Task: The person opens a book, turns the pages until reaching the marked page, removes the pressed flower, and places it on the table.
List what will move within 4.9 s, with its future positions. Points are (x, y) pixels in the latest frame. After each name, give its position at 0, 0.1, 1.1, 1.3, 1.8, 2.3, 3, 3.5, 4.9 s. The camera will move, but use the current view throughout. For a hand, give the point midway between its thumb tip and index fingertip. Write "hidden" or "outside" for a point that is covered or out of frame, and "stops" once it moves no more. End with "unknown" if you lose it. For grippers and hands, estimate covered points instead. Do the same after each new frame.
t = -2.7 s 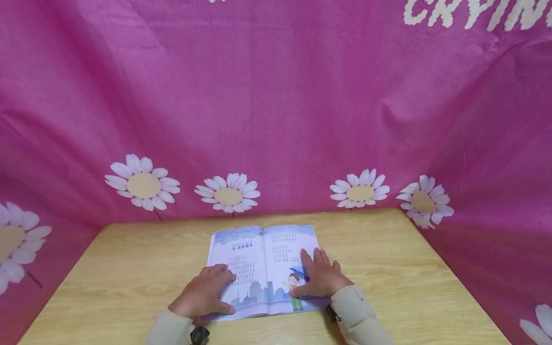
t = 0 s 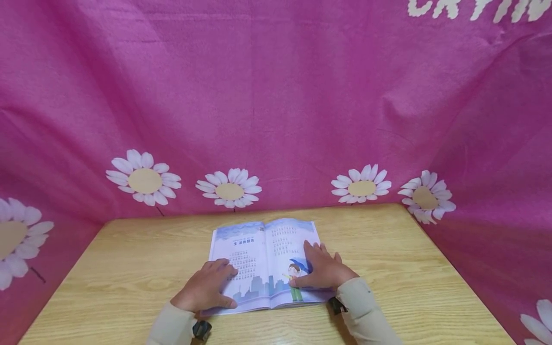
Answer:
left hand: (244, 284) (244, 284) (243, 284) (243, 284) (243, 283) (242, 284) (239, 251) (226, 232) (255, 281)
right hand: (300, 256) (299, 253) (306, 238) (307, 239) (312, 228) (280, 257) (267, 270) (264, 276) (259, 279)

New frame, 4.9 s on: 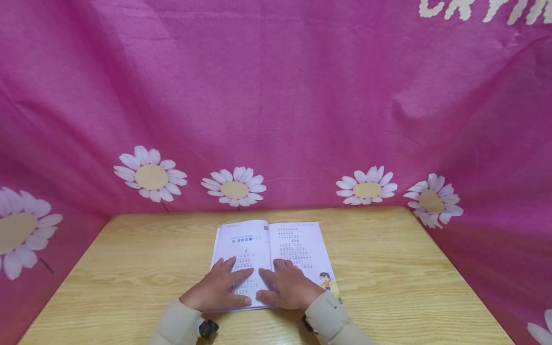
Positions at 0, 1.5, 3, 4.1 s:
right hand: (262, 278) (303, 261) (302, 255) (308, 244)

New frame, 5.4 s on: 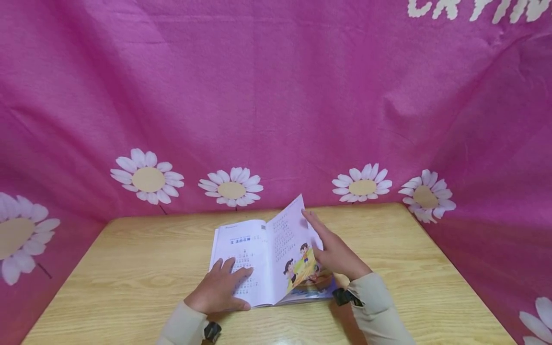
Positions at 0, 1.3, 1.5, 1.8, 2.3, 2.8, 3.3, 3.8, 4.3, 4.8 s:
left hand: (256, 284) (229, 240) (221, 233) (224, 235) (248, 264) (255, 278) stops
right hand: (308, 228) (262, 270) (259, 275) (257, 279) (257, 280) (257, 282) (265, 270) (285, 257) (299, 251) (303, 249)

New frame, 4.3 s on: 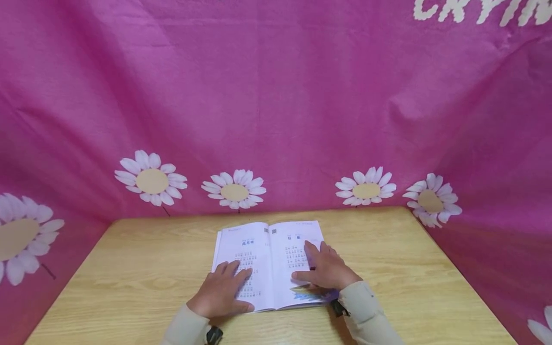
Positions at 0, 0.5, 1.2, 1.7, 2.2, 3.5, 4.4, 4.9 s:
left hand: (258, 284) (258, 283) (258, 284) (258, 284) (258, 284) (256, 282) (229, 248) (236, 256)
right hand: (302, 254) (306, 252) (306, 250) (304, 244) (309, 239) (271, 264) (263, 275) (266, 281)

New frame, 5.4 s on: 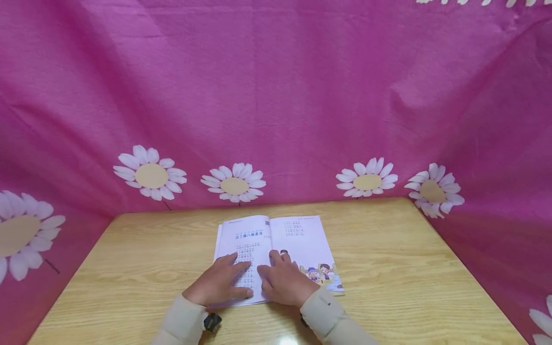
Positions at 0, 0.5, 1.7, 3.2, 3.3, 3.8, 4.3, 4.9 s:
right hand: (267, 273) (267, 265) (304, 249) (303, 249) (302, 248) (303, 247) (304, 250) (307, 244)

